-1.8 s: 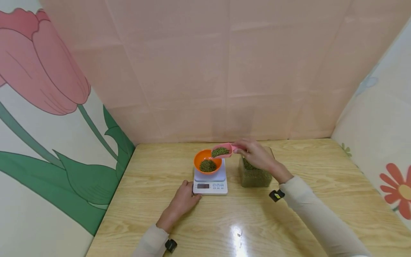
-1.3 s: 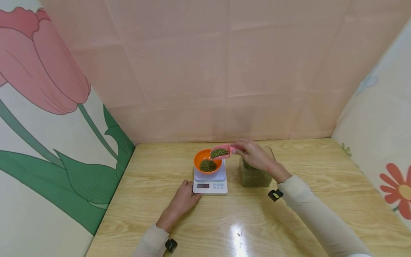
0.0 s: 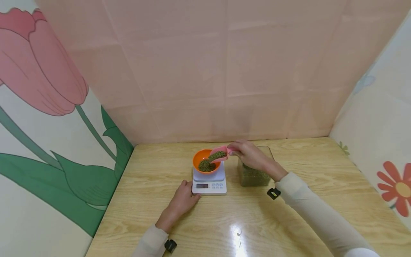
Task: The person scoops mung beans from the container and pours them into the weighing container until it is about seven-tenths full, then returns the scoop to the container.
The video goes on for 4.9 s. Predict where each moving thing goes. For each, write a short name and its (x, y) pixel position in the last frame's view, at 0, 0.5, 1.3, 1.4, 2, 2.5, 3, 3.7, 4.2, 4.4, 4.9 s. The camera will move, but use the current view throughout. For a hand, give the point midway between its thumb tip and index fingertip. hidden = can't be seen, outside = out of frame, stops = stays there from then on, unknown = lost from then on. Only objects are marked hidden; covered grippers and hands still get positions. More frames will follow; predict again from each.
pink plastic scoop: (220, 153) (220, 154) (220, 154) (220, 154) (220, 154) (221, 154) (221, 154) (223, 154) (230, 151) (233, 150) (242, 148)
right hand: (235, 152) (235, 152) (234, 152) (234, 152) (234, 152) (235, 152) (235, 153) (238, 151) (246, 149) (250, 147) (259, 146)

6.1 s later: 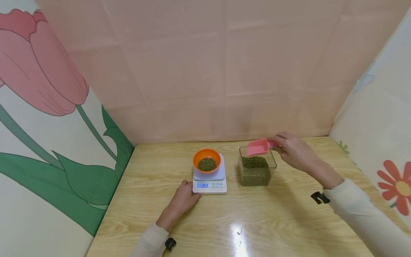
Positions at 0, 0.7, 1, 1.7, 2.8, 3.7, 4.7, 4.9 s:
pink plastic scoop: (259, 146) (263, 149) (263, 152) (262, 154) (260, 157) (256, 158) stops
right hand: (276, 144) (279, 147) (279, 149) (276, 150) (273, 156) (269, 157) (267, 159) (266, 160)

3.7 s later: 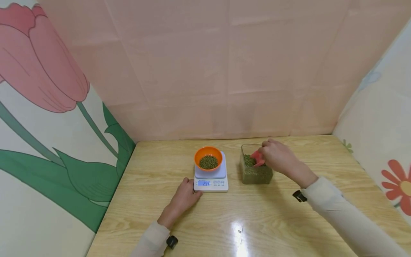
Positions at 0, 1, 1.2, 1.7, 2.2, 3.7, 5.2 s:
right hand: (271, 156) (269, 158) (268, 159) (266, 160) (263, 160) (264, 159) (265, 154)

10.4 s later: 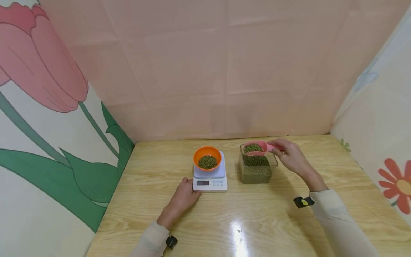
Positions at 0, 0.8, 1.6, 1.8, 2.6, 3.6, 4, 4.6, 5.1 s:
pink plastic scoop: (258, 148) (250, 144) (240, 142) (238, 142) (230, 143) (225, 145) (224, 147) (222, 148) (221, 150)
right hand: (276, 147) (267, 142) (258, 141) (256, 141) (248, 141) (241, 143) (240, 145) (237, 147) (237, 148)

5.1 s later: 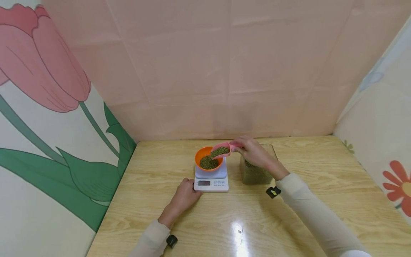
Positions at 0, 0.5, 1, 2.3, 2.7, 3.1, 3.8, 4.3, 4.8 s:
pink plastic scoop: (222, 150) (222, 151) (223, 150) (223, 150) (222, 150) (222, 150) (224, 149) (228, 148) (234, 148)
right hand: (238, 148) (238, 148) (237, 148) (237, 148) (237, 147) (237, 148) (239, 148) (244, 146) (251, 145)

